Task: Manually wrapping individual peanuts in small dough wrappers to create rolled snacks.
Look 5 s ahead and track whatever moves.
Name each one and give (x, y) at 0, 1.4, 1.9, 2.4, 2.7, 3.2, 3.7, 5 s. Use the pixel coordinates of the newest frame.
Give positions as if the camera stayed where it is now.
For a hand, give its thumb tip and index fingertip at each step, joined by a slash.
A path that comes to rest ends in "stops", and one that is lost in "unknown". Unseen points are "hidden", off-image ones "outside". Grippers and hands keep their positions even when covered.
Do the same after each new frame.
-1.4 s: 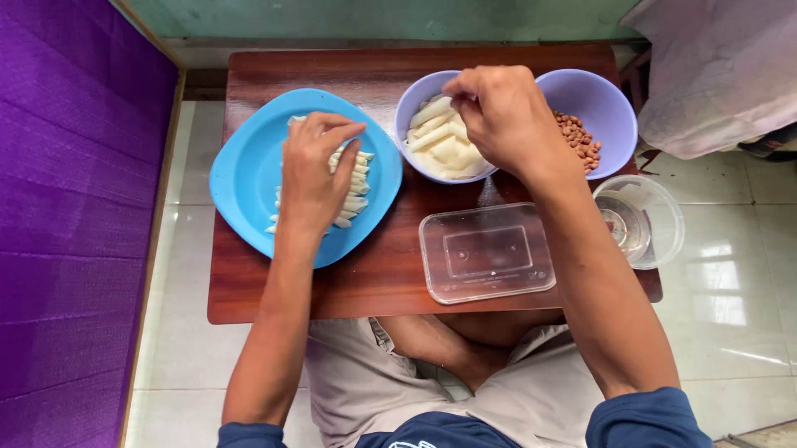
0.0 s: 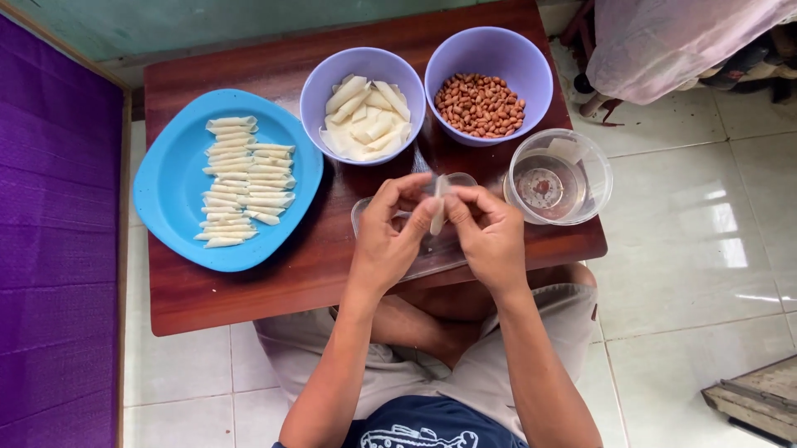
small white dough wrapper: (438, 205) (423, 226) (430, 214) (430, 211) (424, 215) (418, 219) (428, 217) (417, 227)
left hand: (438, 201)/(432, 178) (405, 205)/(413, 182) (417, 218)/(428, 204) (413, 223)/(418, 211) (418, 225)/(413, 195) (421, 225)/(422, 210) (411, 214)/(416, 207) (424, 230)/(426, 218)
right hand: (446, 198)/(440, 196) (436, 220)/(431, 223) (442, 210)/(434, 206) (441, 217)/(444, 212) (438, 223)/(445, 204) (431, 222)/(439, 198) (440, 219)/(446, 199) (437, 217)/(436, 215)

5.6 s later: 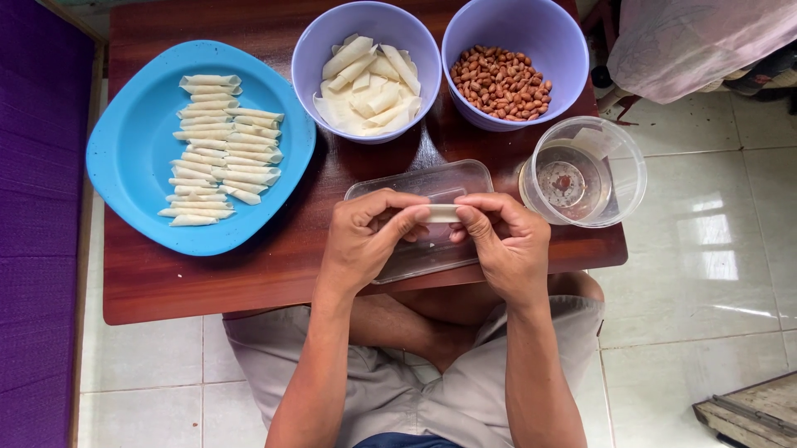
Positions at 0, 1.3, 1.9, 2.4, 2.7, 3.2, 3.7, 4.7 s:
small white dough wrapper: (440, 213) (434, 200) (434, 209) (429, 212) (437, 209) (431, 194) (434, 182) (436, 213)
left hand: (425, 211)/(429, 203) (415, 204)/(420, 201) (429, 218)/(429, 191) (427, 221)/(424, 188) (418, 214)/(412, 186) (401, 195)/(405, 172) (415, 183)/(415, 176) (426, 223)/(426, 222)
right hand: (460, 205)/(456, 199) (451, 208)/(455, 203) (449, 217)/(465, 186) (440, 222)/(456, 189) (457, 215)/(471, 185) (468, 204)/(474, 177) (468, 201)/(466, 180) (445, 223)/(435, 215)

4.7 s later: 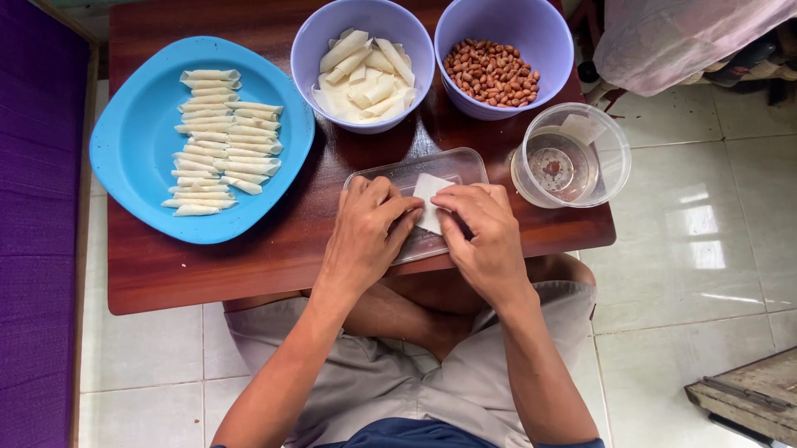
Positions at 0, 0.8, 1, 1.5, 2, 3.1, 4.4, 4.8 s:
small white dough wrapper: (430, 200) (433, 196) (434, 198) (430, 208) (437, 201) (446, 205) (435, 200) (435, 200)
left hand: (421, 211)/(420, 210) (430, 204)/(430, 201) (424, 209)/(439, 196) (414, 223)/(434, 201) (422, 216)/(436, 193) (445, 215)/(449, 194) (500, 291)/(499, 203) (501, 297)/(507, 200)
right hand: (438, 209)/(429, 201) (444, 201)/(439, 195) (445, 203)/(441, 196) (447, 209)/(444, 203) (454, 197)/(449, 189) (482, 211)/(470, 199) (505, 250)/(491, 167) (454, 243)/(466, 181)

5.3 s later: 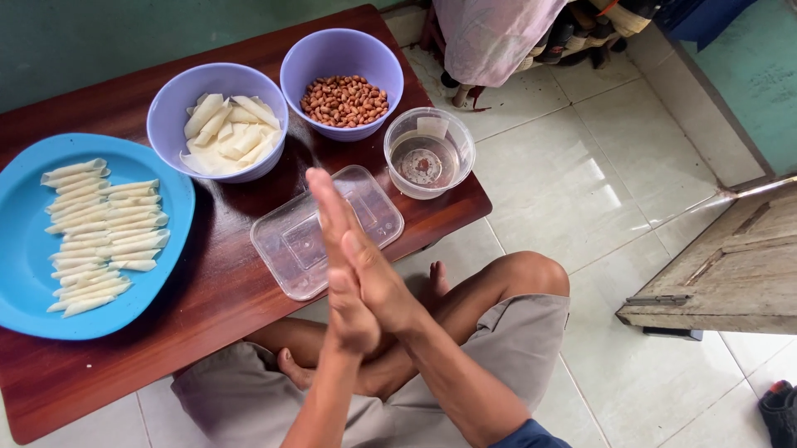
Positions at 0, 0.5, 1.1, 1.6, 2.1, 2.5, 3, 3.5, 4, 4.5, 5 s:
small white dough wrapper: (334, 222) (334, 222) (334, 222) (334, 222) (334, 222) (326, 233) (309, 237) (314, 240) (319, 230) stops
reddish-brown peanut: hidden hidden hidden (319, 82) (318, 213) (319, 224) (320, 238) (321, 251) hidden hidden hidden
left hand: (330, 263)/(324, 180) (249, 185)/(218, 104) (292, 118)/(304, 112) (289, 126)/(302, 113) (287, 197)/(298, 170) (322, 256)/(319, 252) (296, 256)/(292, 255) (313, 256)/(309, 257) (319, 252)/(319, 252) stops
right hand: (334, 250)/(323, 193) (312, 257)/(284, 200) (329, 111)/(320, 115) (329, 85)/(321, 85) (335, 225)/(320, 214) (327, 235)/(316, 233) (305, 283)/(300, 278) (321, 256)/(318, 251) (320, 241)/(317, 241) (330, 240)/(320, 237) (326, 248)/(323, 242)

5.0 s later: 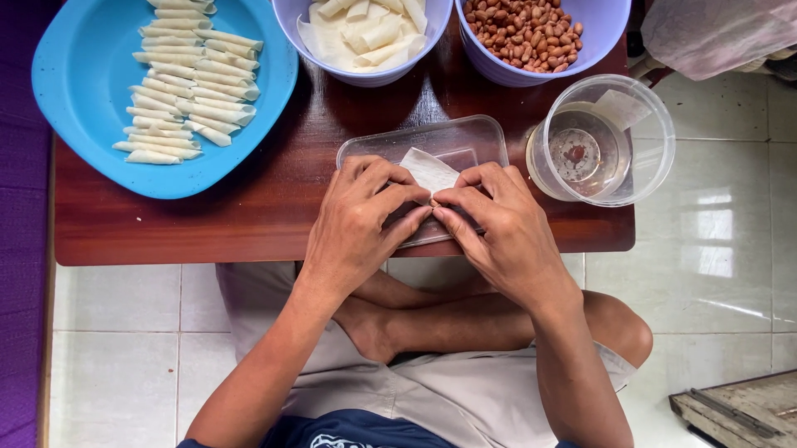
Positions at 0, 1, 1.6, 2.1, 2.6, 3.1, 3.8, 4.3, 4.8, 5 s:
small white dough wrapper: (428, 173) (427, 171) (431, 171) (427, 170) (431, 168) (424, 165) (426, 164) (429, 163) (417, 167) (413, 185)
left hand: (425, 207)/(425, 198) (419, 201)/(419, 194) (422, 203)/(421, 199) (426, 203)/(423, 195) (427, 199)/(425, 193) (426, 187)/(424, 184) (420, 184)/(419, 174) (400, 174)/(405, 155) (385, 174)/(388, 144) (421, 212)/(407, 157)
right hand: (438, 207)/(437, 197) (443, 199)/(436, 199) (436, 199)/(429, 199) (436, 194)/(433, 191) (447, 199)/(437, 191) (434, 186)/(436, 185) (431, 178)/(434, 177) (438, 179)/(427, 168) (429, 172)/(424, 170) (421, 203)/(414, 191)

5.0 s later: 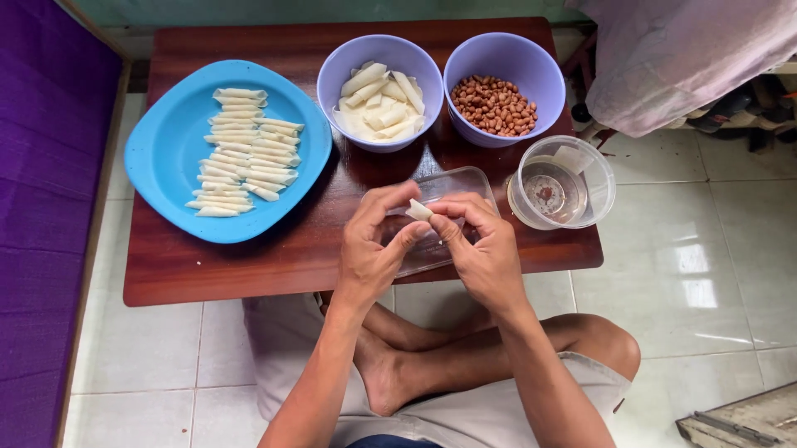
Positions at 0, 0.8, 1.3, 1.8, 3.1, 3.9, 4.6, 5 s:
small white dough wrapper: (421, 212) (443, 241) (435, 235) (438, 241) (443, 246) (432, 259) (414, 240) hidden
left hand: (430, 224)/(418, 186) (456, 251)/(445, 222) (439, 241)/(433, 220) (440, 243)/(432, 238) (449, 255)/(452, 227) (451, 273)/(448, 262) (434, 249)/(427, 245) (431, 220)/(435, 212)
right hand: (430, 217)/(425, 210) (456, 251)/(429, 254) (444, 248)/(431, 252) (443, 247)/(430, 250) (450, 251)/(441, 255) (451, 265)/(451, 257) (442, 257)/(436, 247) (443, 222)/(438, 218)

